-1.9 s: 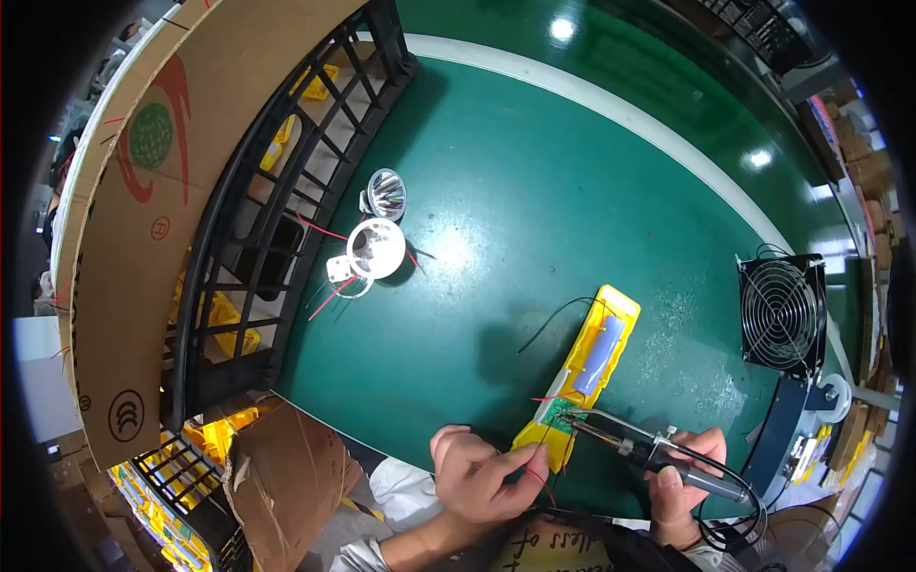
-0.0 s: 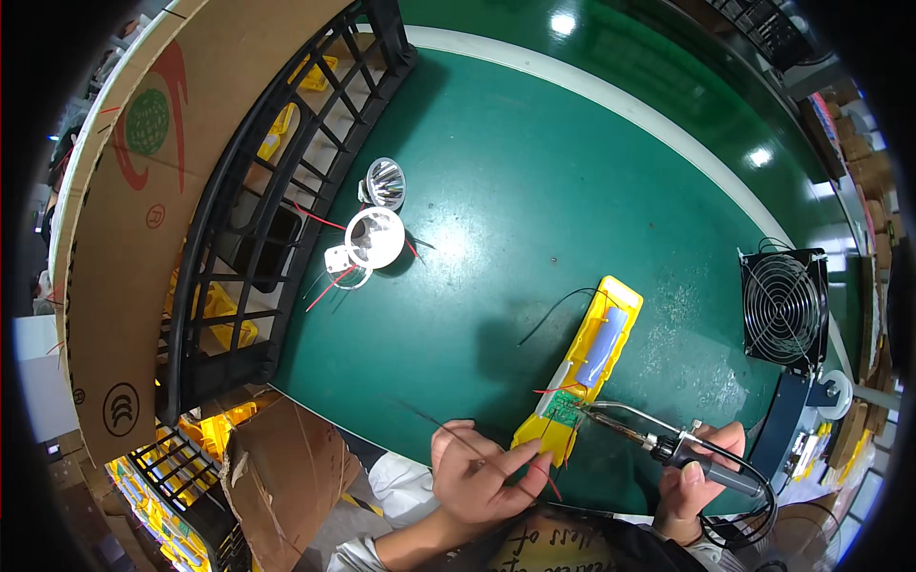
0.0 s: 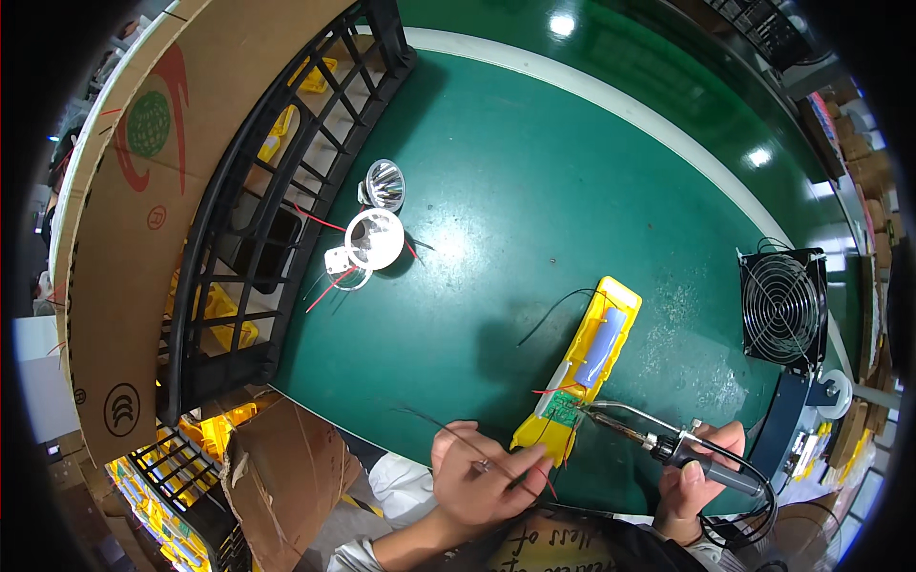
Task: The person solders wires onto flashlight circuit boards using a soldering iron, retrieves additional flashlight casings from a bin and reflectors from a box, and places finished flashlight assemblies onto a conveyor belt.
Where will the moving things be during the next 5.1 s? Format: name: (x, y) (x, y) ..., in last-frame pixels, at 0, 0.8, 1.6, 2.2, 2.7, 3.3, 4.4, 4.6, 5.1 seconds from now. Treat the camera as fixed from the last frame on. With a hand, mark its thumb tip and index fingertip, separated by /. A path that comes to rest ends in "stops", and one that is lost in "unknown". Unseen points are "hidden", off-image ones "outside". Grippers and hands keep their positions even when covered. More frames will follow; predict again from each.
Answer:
soldering iron with solder feed tube: (673, 452) (669, 458) (659, 457) (660, 456) (659, 458) (699, 457) hidden hidden hidden
left hand: (531, 455)/(532, 453) (528, 448)/(535, 447) (542, 446)/(544, 448) (541, 445)/(547, 446) (540, 445)/(545, 447) (549, 455)/(526, 422) (644, 261)/(632, 203) (159, 476)/(147, 464) (187, 474)/(182, 485)
right hand: (688, 462)/(705, 439) (684, 470)/(702, 445) (671, 469)/(690, 446) (675, 469)/(692, 445) (668, 469)/(691, 447) (721, 471)/(725, 446) (764, 359)/(757, 356) (765, 401)/(764, 383) (753, 354)/(751, 340)

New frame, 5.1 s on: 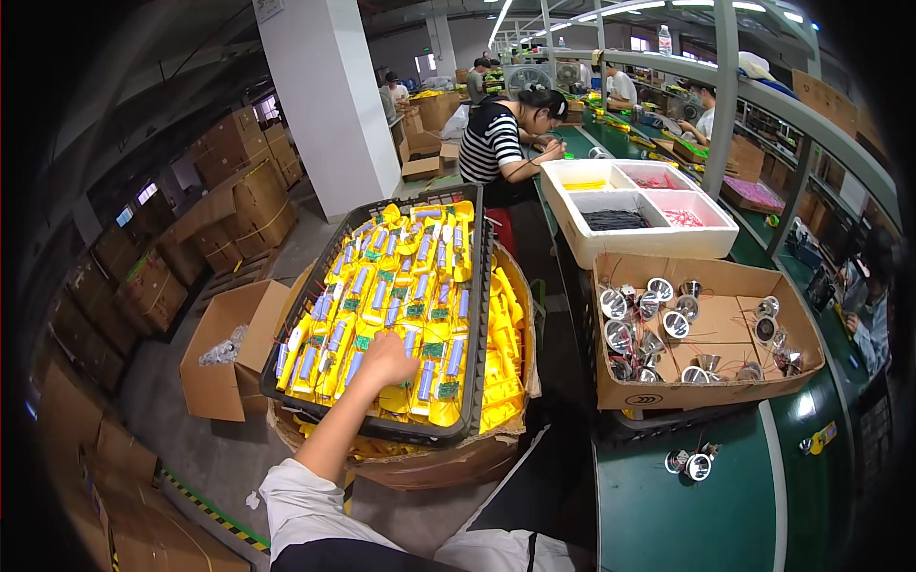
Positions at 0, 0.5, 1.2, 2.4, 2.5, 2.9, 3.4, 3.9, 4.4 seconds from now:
yellow flashlight casing with circuit board: (406, 352) (377, 332) outside stops
left hand: (422, 362)/(392, 348) (375, 334)/(369, 341) outside/(680, 558) (677, 437)/(673, 432) (683, 435)/(679, 431) (692, 440)/(682, 437) (699, 445)/(692, 445) outside/(636, 570) outside

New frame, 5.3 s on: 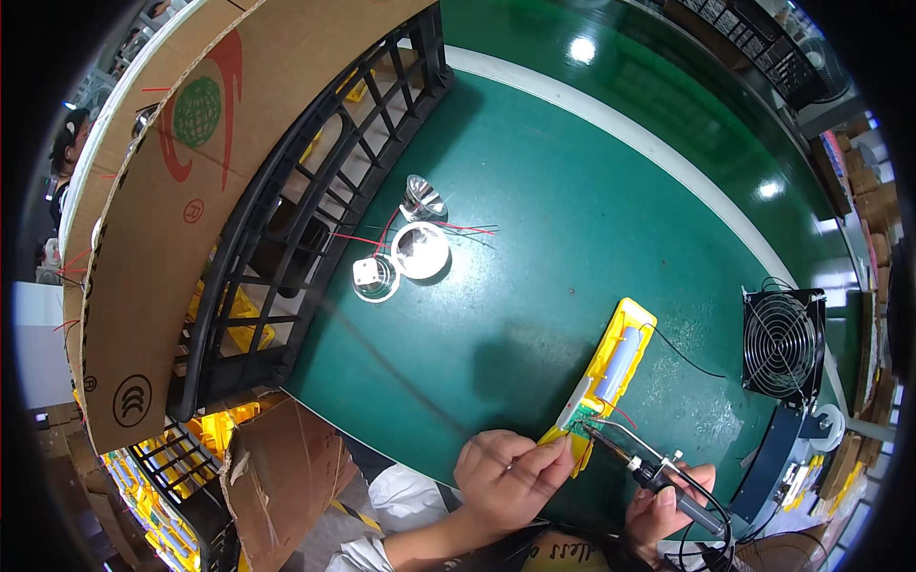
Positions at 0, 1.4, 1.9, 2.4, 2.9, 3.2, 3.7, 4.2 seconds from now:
soldering iron with solder feed tube: (651, 476) (665, 481) (668, 480) (667, 479) (668, 478) (667, 477) (663, 481) (672, 484)
left hand: (556, 444)/(559, 444) (537, 460)/(525, 433) (526, 467)/(522, 448) (528, 470)/(521, 458) (529, 473)/(545, 450) (531, 472)/(549, 447) (538, 441)/(547, 432) (546, 448)/(544, 451)
right hand: (668, 487)/(678, 475) (680, 495)/(688, 482) stops

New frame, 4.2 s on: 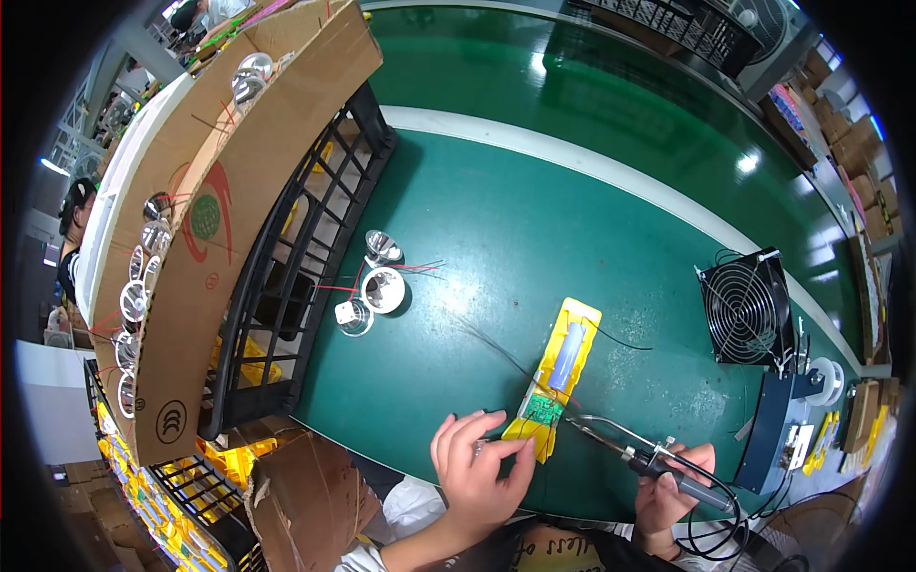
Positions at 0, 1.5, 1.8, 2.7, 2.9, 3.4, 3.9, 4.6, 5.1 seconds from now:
soldering iron with solder feed tube: (650, 465) (636, 454) (635, 455) (647, 460) (664, 457) (705, 435) hidden hidden hidden
yellow flashlight casing with circuit board: (555, 378) (555, 378) (555, 378) (555, 378) (560, 378) (555, 111) (504, 26) stops
yellow flashlight casing with circuit board: hidden hidden hidden hidden hidden hidden hidden (199, 493) (116, 502)
silver reflector with wires: hidden (481, 458) (481, 459) (484, 458) (484, 397) (481, 197) (474, 51) stops
left hand: (523, 444)/(518, 446) (537, 453)/(537, 456) (536, 453)/(536, 456) (525, 450)/(527, 445) (531, 457)/(523, 443) (538, 166)/(521, 145) (556, 130)/(538, 98) (213, 494)/(216, 504) (164, 519)/(124, 498)
right hand: (662, 473)/(675, 457) (656, 459)/(661, 446) (656, 460)/(663, 448) (665, 467)/(675, 452) (680, 468)/(688, 454) (709, 439)/(710, 441) (717, 406)/(720, 403) (666, 368)/(668, 362) (698, 384)/(696, 382)

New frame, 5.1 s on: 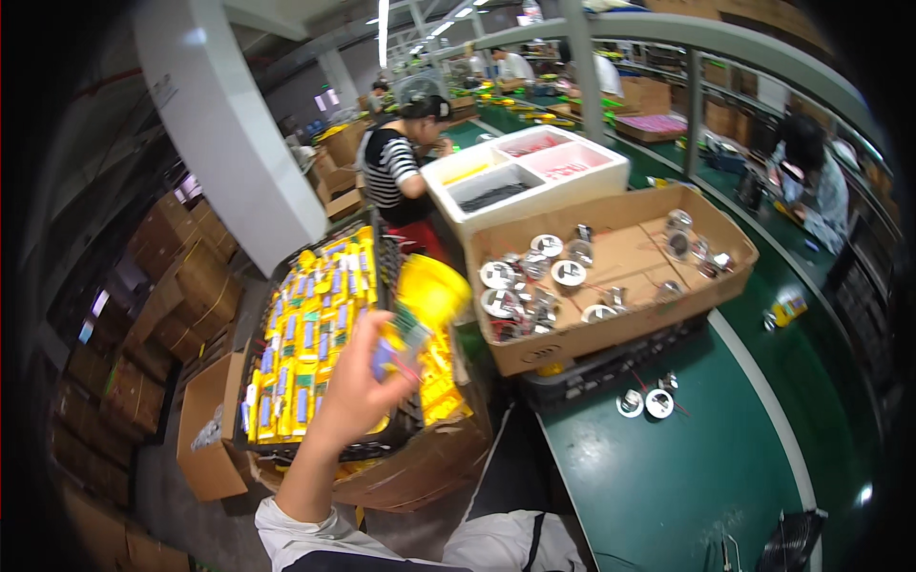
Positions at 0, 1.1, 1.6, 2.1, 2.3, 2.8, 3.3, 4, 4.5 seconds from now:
yellow flashlight casing with circuit board: (412, 322) (680, 525) stops
white-rimmed silver reflector with wires: (658, 403) (658, 403) (661, 428) (640, 478) (640, 478) (640, 478) (640, 478) (622, 504) (607, 523)
left hand: (429, 371)/(407, 325) (632, 375)/(633, 373) (651, 411)/(656, 406) (629, 533)/(648, 523) (634, 535)/(643, 529) (642, 556)/(638, 553) (622, 483)/(621, 458) (624, 537)/(630, 532) (622, 544)/(627, 540)

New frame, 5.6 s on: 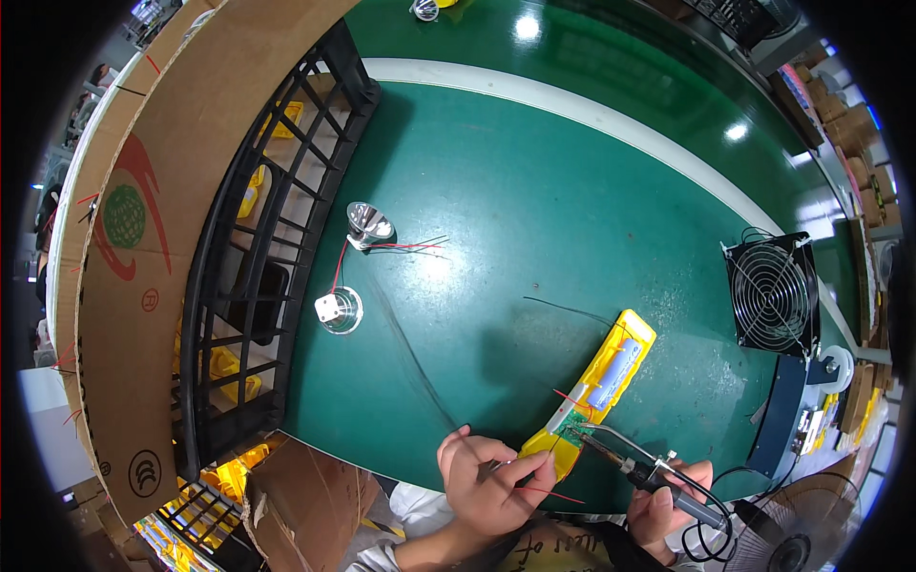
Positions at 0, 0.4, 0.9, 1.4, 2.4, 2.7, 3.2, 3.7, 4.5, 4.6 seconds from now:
soldering iron with solder feed tube: (646, 476) (657, 483) (672, 477) (673, 481) (652, 480) (653, 479) (663, 479) (691, 465) hidden hidden
yellow flashlight casing with circuit board: (595, 395) (595, 395) (595, 395) (595, 395) (595, 395) (595, 395) (595, 395) (604, 387) outside outside
right hand: (661, 489)/(674, 473) (671, 498)/(681, 482) (688, 492)/(696, 472) (688, 493)/(696, 474) (672, 490)/(679, 474) (672, 489)/(680, 473) (684, 489)/(690, 474) (710, 478)/(711, 460) (710, 416)/(700, 419) (707, 400)/(701, 406)

